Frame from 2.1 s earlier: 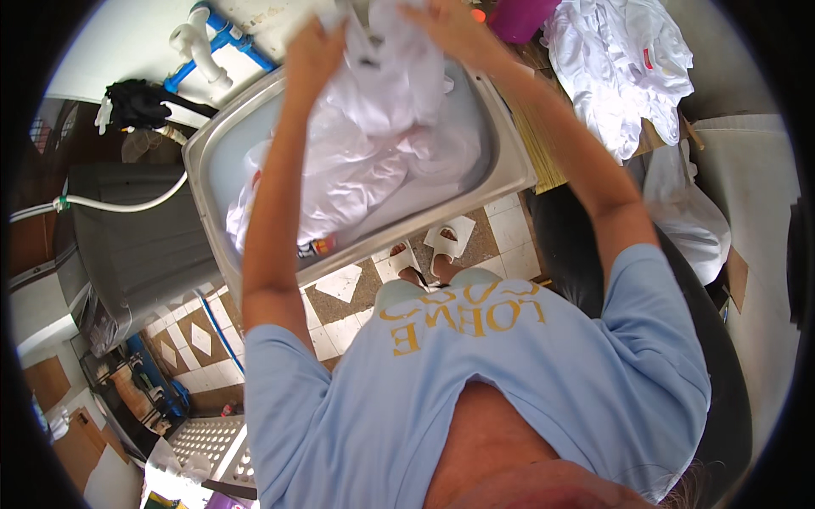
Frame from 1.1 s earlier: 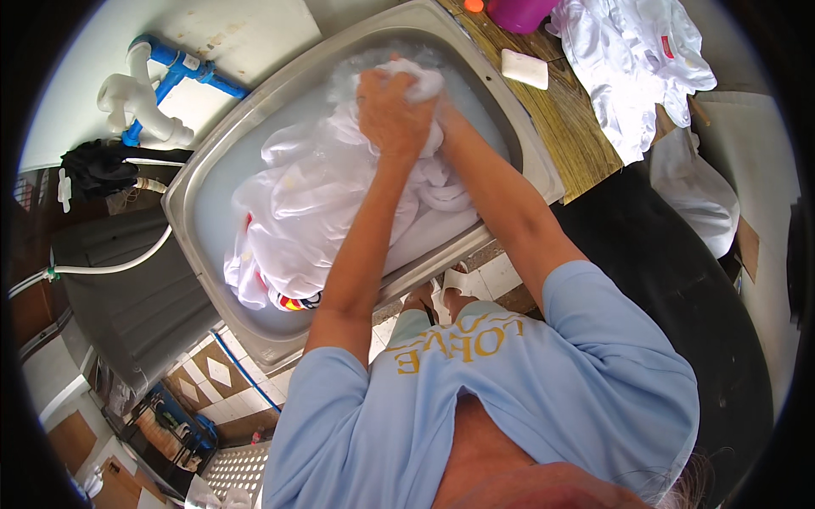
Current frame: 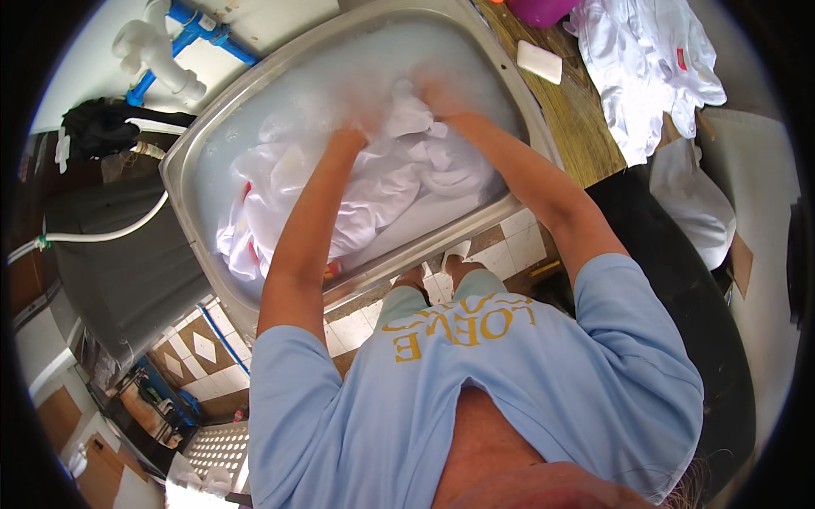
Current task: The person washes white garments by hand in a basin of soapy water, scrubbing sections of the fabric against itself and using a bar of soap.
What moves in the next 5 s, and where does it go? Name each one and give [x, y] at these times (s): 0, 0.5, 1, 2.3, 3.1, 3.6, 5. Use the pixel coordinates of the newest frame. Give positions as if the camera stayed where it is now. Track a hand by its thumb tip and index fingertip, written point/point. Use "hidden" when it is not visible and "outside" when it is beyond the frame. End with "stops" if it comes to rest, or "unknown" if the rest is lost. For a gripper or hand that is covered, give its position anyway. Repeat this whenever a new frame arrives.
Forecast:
white shirt with colorful print: [402, 108] [399, 51] [437, 51] [403, 74] [424, 35] [399, 76] [396, 66]
left hand: [391, 96]/[375, 76] [376, 89]/[338, 27] [353, 58]/[358, 46] [414, 46]/[406, 55] [339, 61]/[345, 47] [437, 40]/[423, 49] unknown
right hand: [412, 89]/[418, 86] outside unknown

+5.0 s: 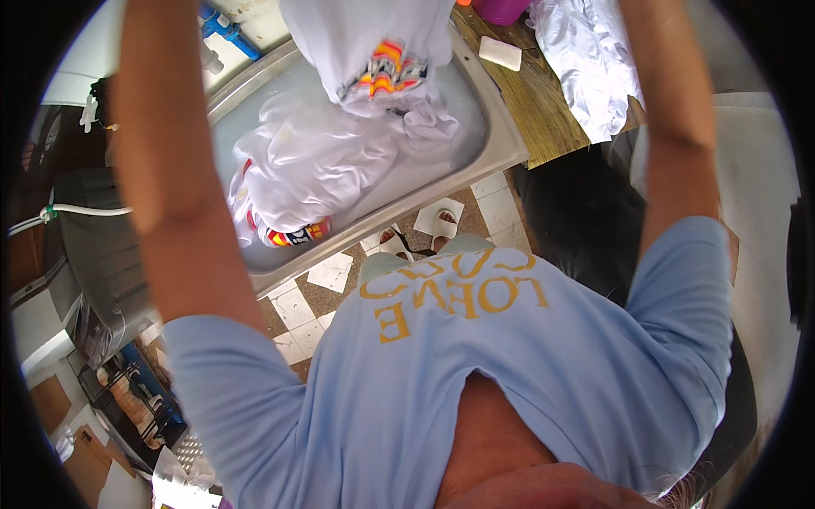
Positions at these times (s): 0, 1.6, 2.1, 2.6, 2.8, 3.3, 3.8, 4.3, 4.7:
white shirt with colorful print: [376, 51] [371, 34] [384, 35] [366, 37] [401, 36] [377, 80] [370, 89] [403, 96] [395, 88]
left hand: outside [371, 47]/[350, 29] [375, 30]/outside [385, 62]/[358, 35] [363, 29]/[348, 10] [353, 114]/[331, 77] [336, 76]/[338, 73] [395, 93]/[382, 78] [418, 132]/[419, 121]
right hand: outside outside [360, 54]/[370, 11] outside [488, 31]/[442, 19] [451, 41]/[411, 36] [430, 45]/[383, 50] [382, 53]/[373, 62] [366, 87]/[386, 79]

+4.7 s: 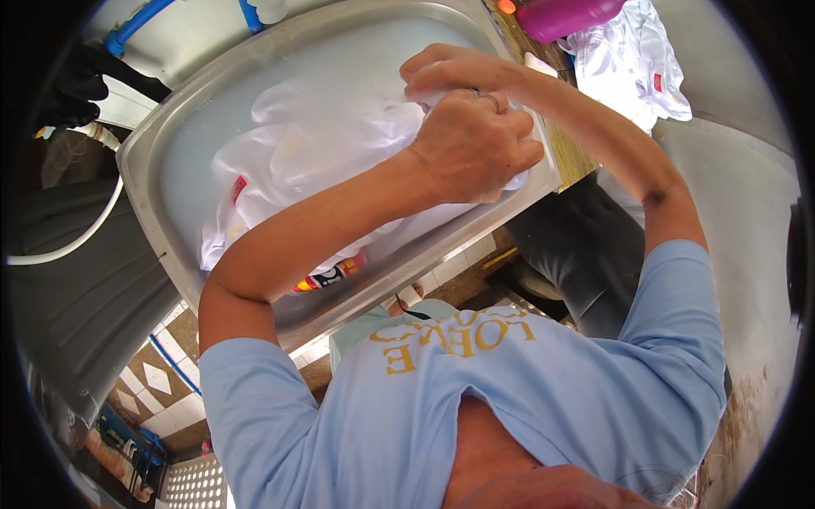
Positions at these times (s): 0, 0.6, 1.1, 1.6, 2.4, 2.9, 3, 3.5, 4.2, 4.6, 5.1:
white shirt with colorful print: [465, 104] [567, 210] [474, 261] [385, 173] hidden hidden hidden hidden hidden hidden hidden
white shirt with red label: [299, 159] [299, 159] [299, 159] [299, 159] [299, 159] [299, 159] [319, 207] [336, 199] [408, 166] [370, 180] [385, 145]
left hand: [491, 163]/[507, 156] [563, 209]/[576, 200] [477, 258]/[450, 244] [395, 165]/[367, 145] [442, 263]/[440, 242] [320, 250]/[324, 242] [270, 223]/[273, 212] [283, 148]/[280, 147] [328, 52]/[326, 78] [362, 65]/[354, 73] [391, 53]/[381, 61]
right hand: [416, 92]/[440, 87] [542, 112]/[513, 106] [492, 259]/[484, 254] [446, 261]/[447, 250] [514, 215]/[510, 198] [343, 152]/[334, 129] [325, 140]/[313, 118] [321, 109]/[324, 107] [394, 58]/[397, 65] [359, 59]/[348, 78] [406, 57]/[403, 63]

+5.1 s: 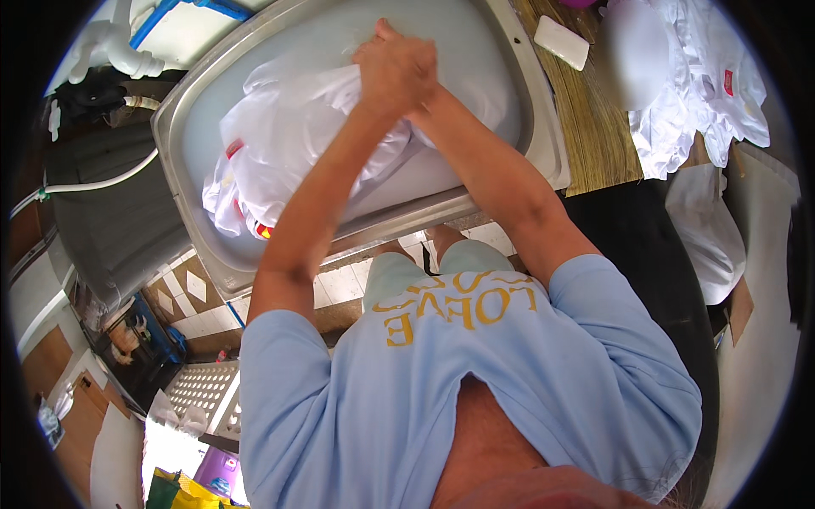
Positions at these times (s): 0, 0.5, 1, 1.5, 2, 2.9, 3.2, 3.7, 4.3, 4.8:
white shirt with red label: [306, 134] [323, 151] [305, 133] [329, 154] [326, 138] [320, 136] [318, 141] [316, 168] [329, 149] [337, 129]
left hand: [368, 28]/[357, 38] [348, 24]/[343, 39] [384, 26]/[378, 42] [360, 26]/[354, 44] [309, 53]/[313, 83] [309, 78]/[323, 75] [308, 77]/[320, 75] [346, 143]/[359, 136] [339, 99]/[344, 88] [323, 41]/[332, 39]
right hand: [379, 30]/[372, 38] [362, 30]/[344, 43] [391, 23]/[380, 38] [364, 24]/[346, 42] [368, 19]/[375, 43] outside outside [400, 104]/[370, 104] [387, 82]/[397, 87] [402, 70]/[406, 51]

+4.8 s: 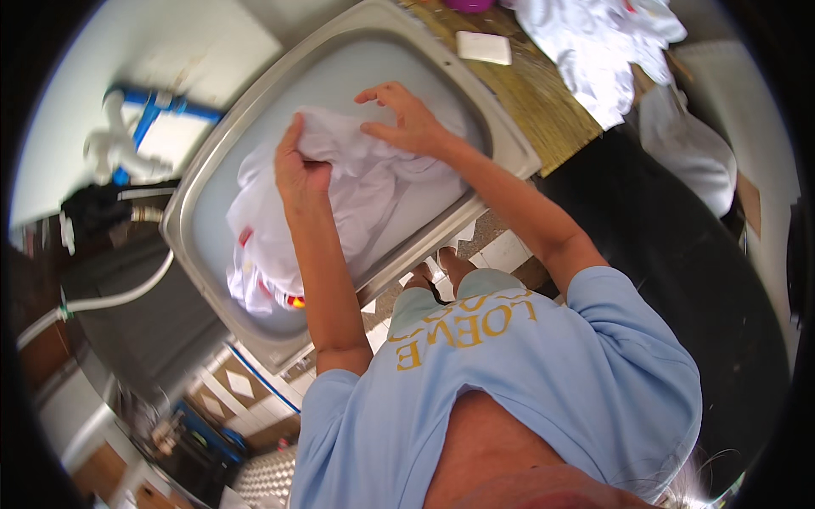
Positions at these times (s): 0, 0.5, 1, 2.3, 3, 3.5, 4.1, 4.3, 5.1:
white shirt with red label: [334, 185] [356, 152] [351, 150] [424, 140] [410, 139] [406, 139] stops
white bar of soap: [484, 48] [483, 48] [479, 47] [502, 32] stops
left hand: [300, 111]/[307, 107] [454, 46]/[454, 28] [455, 71]/[462, 45] [486, 66]/[491, 66] [495, 75]/[483, 64] [491, 73]/[479, 64] [488, 69]/[478, 63] stops
right hand: [373, 119]/[372, 102] [503, 71]/[503, 47] [484, 68]/[488, 41] [520, 98]/[518, 93] [516, 97]/[515, 93] stops

